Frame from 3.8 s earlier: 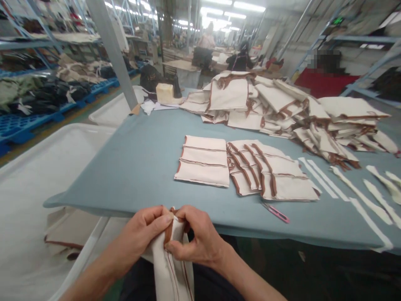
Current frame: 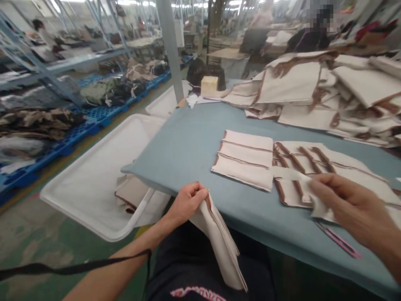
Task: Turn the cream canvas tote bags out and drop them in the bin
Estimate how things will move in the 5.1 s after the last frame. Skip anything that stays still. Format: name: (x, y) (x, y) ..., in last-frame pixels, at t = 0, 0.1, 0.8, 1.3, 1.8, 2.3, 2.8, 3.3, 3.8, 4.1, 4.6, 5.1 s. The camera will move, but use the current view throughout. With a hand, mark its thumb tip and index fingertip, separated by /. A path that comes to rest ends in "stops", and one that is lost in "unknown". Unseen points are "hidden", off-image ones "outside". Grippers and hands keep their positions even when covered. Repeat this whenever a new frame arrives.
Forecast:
cream canvas tote bag with brown lining: (219, 238) (216, 237) (206, 245) (213, 247) (211, 253) (215, 256) (213, 255) (208, 253) (212, 257) (219, 259) (222, 265) (227, 264)
white fabric strip: (301, 184) (281, 192) (215, 210) (219, 212) (217, 213) (229, 227) (220, 234) (215, 235) (209, 239) (221, 252) (226, 258) (230, 258)
left hand: (210, 189)/(207, 203) (206, 190)/(202, 203) (211, 214)/(220, 209) (221, 219)/(220, 237) (219, 222)/(217, 242) (210, 230)/(210, 231) (208, 227)/(213, 232) (210, 228)/(211, 232) (207, 222)/(204, 234) (214, 230)/(213, 243) (214, 237)/(216, 246) (220, 236)/(221, 248)
right hand: (311, 183)/(309, 190) (275, 184)/(278, 193) (232, 225)/(233, 234) (245, 231)/(242, 222) (215, 211)/(211, 219) (228, 218)/(229, 233) (215, 225)/(218, 239) (214, 227)/(214, 238) (213, 233)/(216, 236) (214, 230)/(220, 237) (220, 234)/(229, 235) (225, 242)/(231, 232)

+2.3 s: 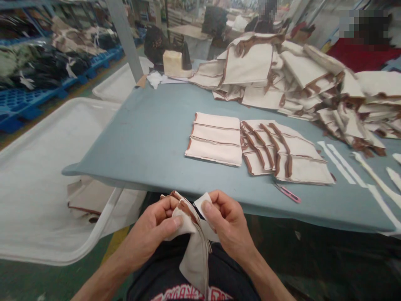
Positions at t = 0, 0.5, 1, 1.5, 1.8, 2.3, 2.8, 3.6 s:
cream canvas tote bag with brown lining: (193, 242) (191, 243) (185, 243) (189, 245) (196, 245) (200, 250) (205, 247) (219, 256)
white fabric strip: (204, 209) (196, 219) (191, 221) (185, 228) (198, 237) (204, 241) (208, 240) (223, 256)
left hand: (185, 218)/(186, 219) (182, 216)/(189, 218) (184, 215)/(186, 220) (180, 211)/(179, 224) (189, 217)/(190, 230) (189, 223)/(193, 232) (196, 221)/(198, 232) (215, 233)/(216, 246)
right hand: (202, 200)/(205, 215) (189, 211)/(195, 224) (188, 213)/(190, 225) (189, 220)/(192, 222) (187, 217)/(196, 222) (194, 219)/(204, 217) (200, 226)/(206, 213) (216, 240)/(228, 230)

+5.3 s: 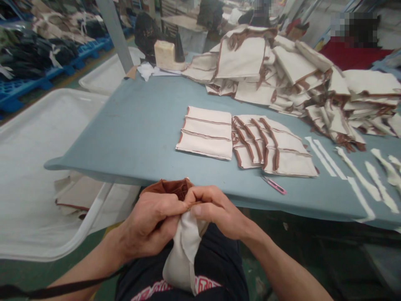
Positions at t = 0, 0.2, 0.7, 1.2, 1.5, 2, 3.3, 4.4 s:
cream canvas tote bag with brown lining: (182, 241) (182, 245) (183, 237) (179, 240) (176, 219) (185, 241) (168, 285) (180, 261)
white fabric strip: (189, 234) (187, 240) (193, 253) (185, 266) (187, 286) (146, 292) hidden hidden
right hand: (190, 213)/(192, 217) (191, 215)/(192, 218) (202, 223)/(200, 232) (187, 231)/(189, 243) (188, 253)/(197, 263) (200, 237)/(211, 213) (185, 250)/(197, 235) (197, 215)/(203, 228)

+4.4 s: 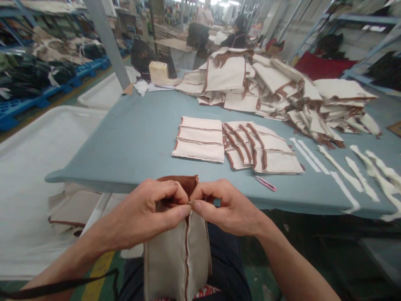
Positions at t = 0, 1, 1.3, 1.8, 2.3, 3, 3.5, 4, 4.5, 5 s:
cream canvas tote bag with brown lining: (179, 244) (167, 255) (168, 254) (166, 252) (170, 251) (175, 260) (177, 265) (180, 264) (175, 262) (173, 271)
left hand: (185, 205)/(177, 219) (170, 209)/(174, 221) (166, 211)/(171, 221) (164, 215)/(174, 218) (166, 221)/(158, 233) (180, 230)/(182, 241) (163, 247)/(180, 248) (169, 225)/(177, 238) (175, 223)/(173, 237) (174, 230)/(169, 249)
right hand: (191, 206)/(197, 217) (182, 218)/(184, 218) (179, 205)/(189, 212) (184, 210)/(178, 217) (179, 219)/(182, 228) (190, 233)/(200, 228) (183, 239)/(195, 239) (197, 223)/(190, 234) (189, 220)/(188, 231) (190, 227)/(196, 243)

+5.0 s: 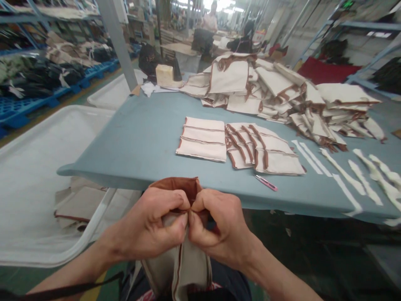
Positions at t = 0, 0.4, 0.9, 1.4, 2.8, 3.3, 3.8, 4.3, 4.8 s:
cream canvas tote bag with brown lining: (179, 249) (177, 233) (202, 236) (194, 240) (192, 238) (188, 230) (196, 239) (199, 236) (189, 227)
left hand: (180, 214)/(176, 230) (155, 198)/(154, 211) (179, 205)/(191, 207) (186, 212)/(190, 217) (179, 202)/(185, 209) (178, 197)/(178, 212) unknown
right hand: (194, 214)/(200, 227) (200, 207)/(210, 200) (195, 205)/(199, 211) (196, 207)/(200, 213) (197, 203)/(197, 208) (193, 201)/(190, 204) (196, 210)/(201, 212) (205, 211)/(207, 213) (201, 208)/(199, 214)

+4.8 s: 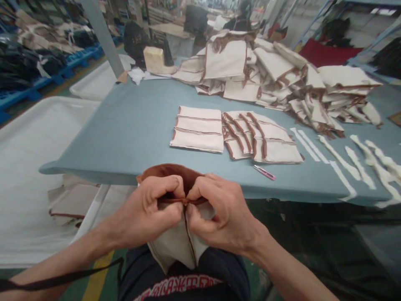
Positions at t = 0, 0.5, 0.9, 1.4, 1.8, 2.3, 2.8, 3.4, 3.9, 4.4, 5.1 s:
cream canvas tote bag with brown lining: (182, 226) (183, 220) (184, 234) (178, 234) (193, 240) (186, 237) (187, 239) (185, 242) (185, 236) (183, 235) (180, 239)
left hand: (175, 203)/(172, 213) (181, 203)/(179, 214) (175, 206)/(164, 221) (156, 191)/(147, 205) (189, 209)/(192, 213) (193, 205)/(192, 212) (188, 199)/(188, 210) (186, 202)/(182, 214) (183, 198)/(172, 212) (181, 198)/(164, 217) (179, 197)/(169, 213)
right hand: (195, 204)/(194, 211) (195, 206)/(193, 212) (190, 208)/(195, 213) (205, 197)/(219, 199) (189, 219)/(212, 216) (188, 205)/(203, 205) (193, 199)/(200, 204) (195, 202)/(199, 212) (186, 195)/(190, 199) (186, 193)/(192, 203) (185, 192)/(192, 199)

